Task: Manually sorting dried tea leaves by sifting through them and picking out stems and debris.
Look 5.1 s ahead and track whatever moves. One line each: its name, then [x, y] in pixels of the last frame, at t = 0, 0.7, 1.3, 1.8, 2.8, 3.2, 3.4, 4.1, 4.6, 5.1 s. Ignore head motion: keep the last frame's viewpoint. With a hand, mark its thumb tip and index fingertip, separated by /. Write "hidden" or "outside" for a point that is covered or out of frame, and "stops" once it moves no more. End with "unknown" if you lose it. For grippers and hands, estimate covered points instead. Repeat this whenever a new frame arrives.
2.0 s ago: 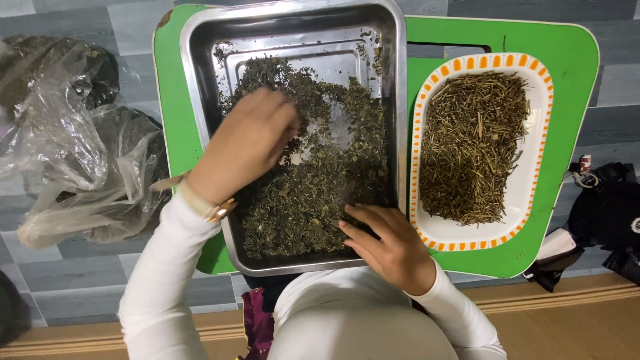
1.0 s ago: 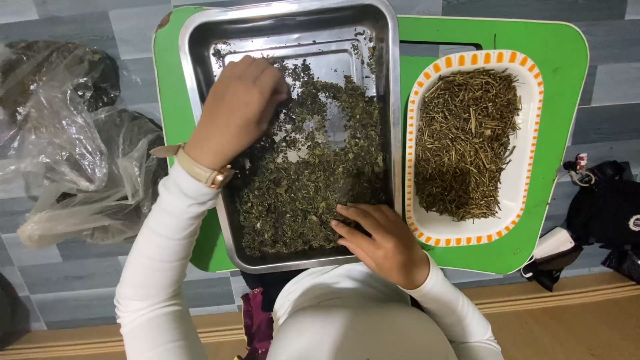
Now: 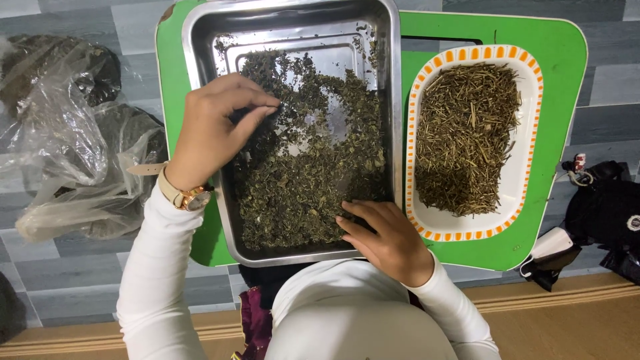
left hand: [271, 108]/[274, 101] [292, 155]/[302, 157] [283, 145]/[294, 149] [272, 151]/[275, 158] [268, 170]/[278, 169] [280, 188]/[288, 179] [283, 193]/[292, 186] [274, 231]/[292, 187] [299, 179]/[304, 156] [262, 197]/[269, 153]
right hand: [345, 238]/[340, 219] [341, 227]/[331, 212] [339, 230]/[329, 215] [329, 230]/[320, 217] [343, 193]/[337, 189] [350, 198]/[342, 191] [345, 207]/[339, 197] [352, 234]/[346, 196] [341, 174]/[338, 154] [365, 184]/[353, 146]

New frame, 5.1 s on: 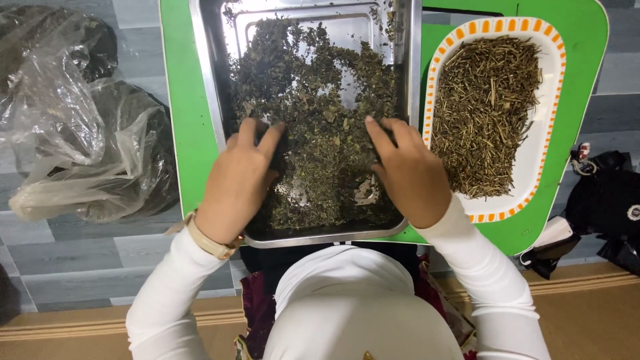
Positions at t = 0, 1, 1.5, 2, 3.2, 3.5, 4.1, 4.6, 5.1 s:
left hand: [272, 173]/[280, 127] [289, 138]/[293, 130] [317, 132]/[329, 119] [297, 151]/[311, 139] [304, 201]/[298, 197] [300, 193]/[298, 193] [275, 198]/[266, 193] [280, 204]/[273, 201] [274, 189]/[272, 192]
right hand: [377, 162]/[367, 122] [356, 161]/[353, 144] [343, 174]/[353, 161] [362, 202]/[357, 184] [330, 209]/[326, 202] [348, 192]/[338, 187] [361, 188]/[348, 179] [327, 178]/[322, 179] [361, 175]/[348, 157]

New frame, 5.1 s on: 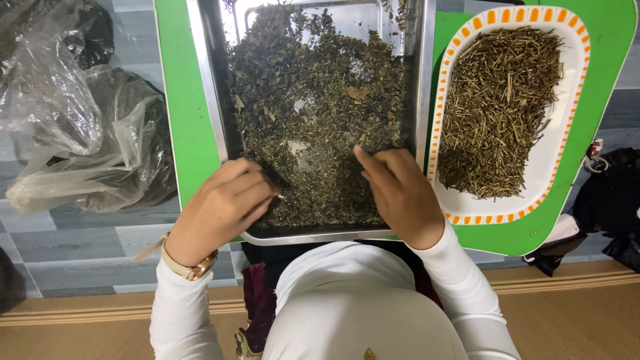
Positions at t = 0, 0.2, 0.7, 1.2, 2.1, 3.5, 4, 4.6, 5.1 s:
left hand: [273, 190]/[271, 193] [273, 185]/[275, 187] [295, 191]/[292, 196] [305, 192]/[304, 196] [338, 203]/[343, 191] [318, 135]/[311, 132] [316, 142]/[313, 143] [330, 188]/[326, 187] [331, 208]/[329, 206]
right hand: [365, 174]/[351, 156] [368, 175]/[358, 167] [371, 178]/[363, 173] [372, 190]/[362, 182] [403, 182]/[399, 180] [373, 192]/[369, 199] [370, 184]/[367, 191] [354, 186]/[352, 187] [333, 196]/[333, 197]

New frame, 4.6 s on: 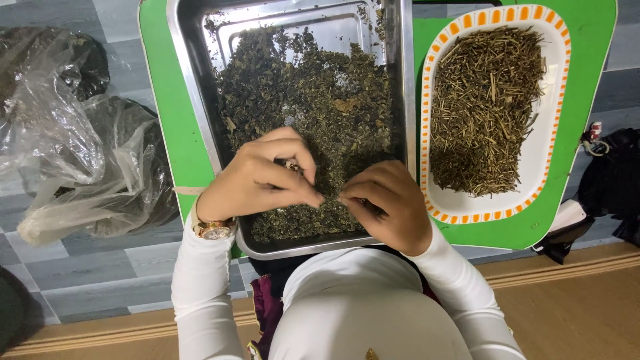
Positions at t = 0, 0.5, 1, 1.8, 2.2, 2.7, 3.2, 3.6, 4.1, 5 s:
left hand: [320, 201]/[316, 200] [319, 222]/[319, 220] [281, 133]/[278, 129] [320, 140]/[319, 137] [326, 149]/[326, 143] [339, 198]/[332, 192] [339, 140]/[338, 120] [333, 177]/[351, 166] [289, 199]/[293, 202] [273, 170]/[272, 147]
right hand: [345, 196]/[342, 197] [324, 209]/[323, 210] [421, 162]/[419, 160] [447, 166]/[454, 148] [437, 169]/[442, 156] [351, 202]/[350, 204] [432, 174]/[435, 177] [442, 169]/[452, 165] [418, 178]/[420, 169] [388, 187]/[386, 175]

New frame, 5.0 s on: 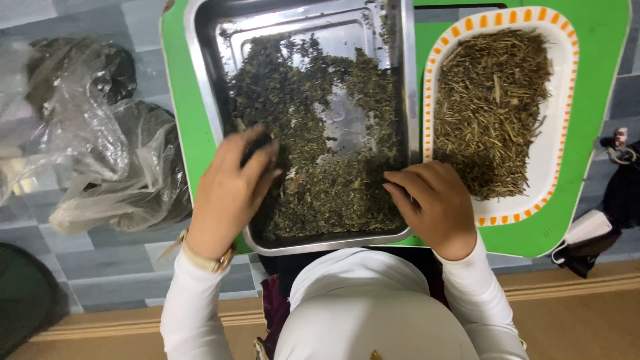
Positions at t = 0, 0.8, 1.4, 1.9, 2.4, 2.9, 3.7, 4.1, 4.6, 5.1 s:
left hand: [277, 169]/[275, 146] [305, 169]/[306, 167] [299, 128]/[308, 101] [310, 215]/[321, 207] [320, 218]/[320, 220] [323, 178]/[318, 178] [311, 204]/[298, 198] [326, 221]/[307, 220] [332, 232]/[321, 218] [331, 214]/[327, 204]
right hand: [388, 187]/[386, 176] [392, 188]/[388, 177] [393, 190]/[390, 179] [388, 192]/[386, 183] [361, 207]/[357, 203] [361, 208]/[359, 201] [356, 210]/[352, 203] [345, 224]/[339, 219] [341, 231]/[337, 237] [390, 214]/[384, 217]

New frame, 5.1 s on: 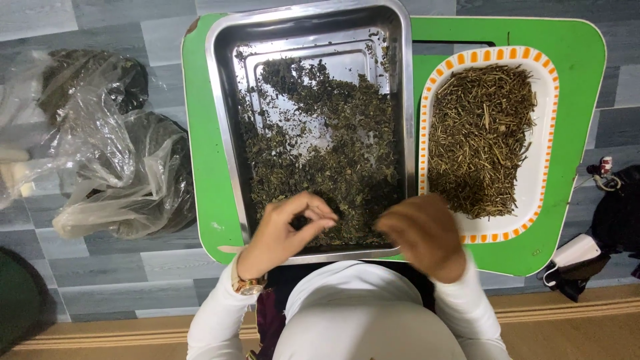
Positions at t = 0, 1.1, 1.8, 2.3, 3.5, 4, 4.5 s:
left hand: [331, 221]/[328, 211] [328, 200]/[347, 189] [353, 177]/[360, 175] [340, 173]/[339, 167] [328, 220]/[323, 210] [319, 206]/[318, 199] [336, 197]/[334, 191]
right hand: [388, 222]/[382, 225] [419, 199]/[418, 182] [404, 206]/[401, 191] [374, 216]/[371, 210] [341, 216]/[337, 215] [460, 174]/[480, 181] [397, 205]/[402, 200]

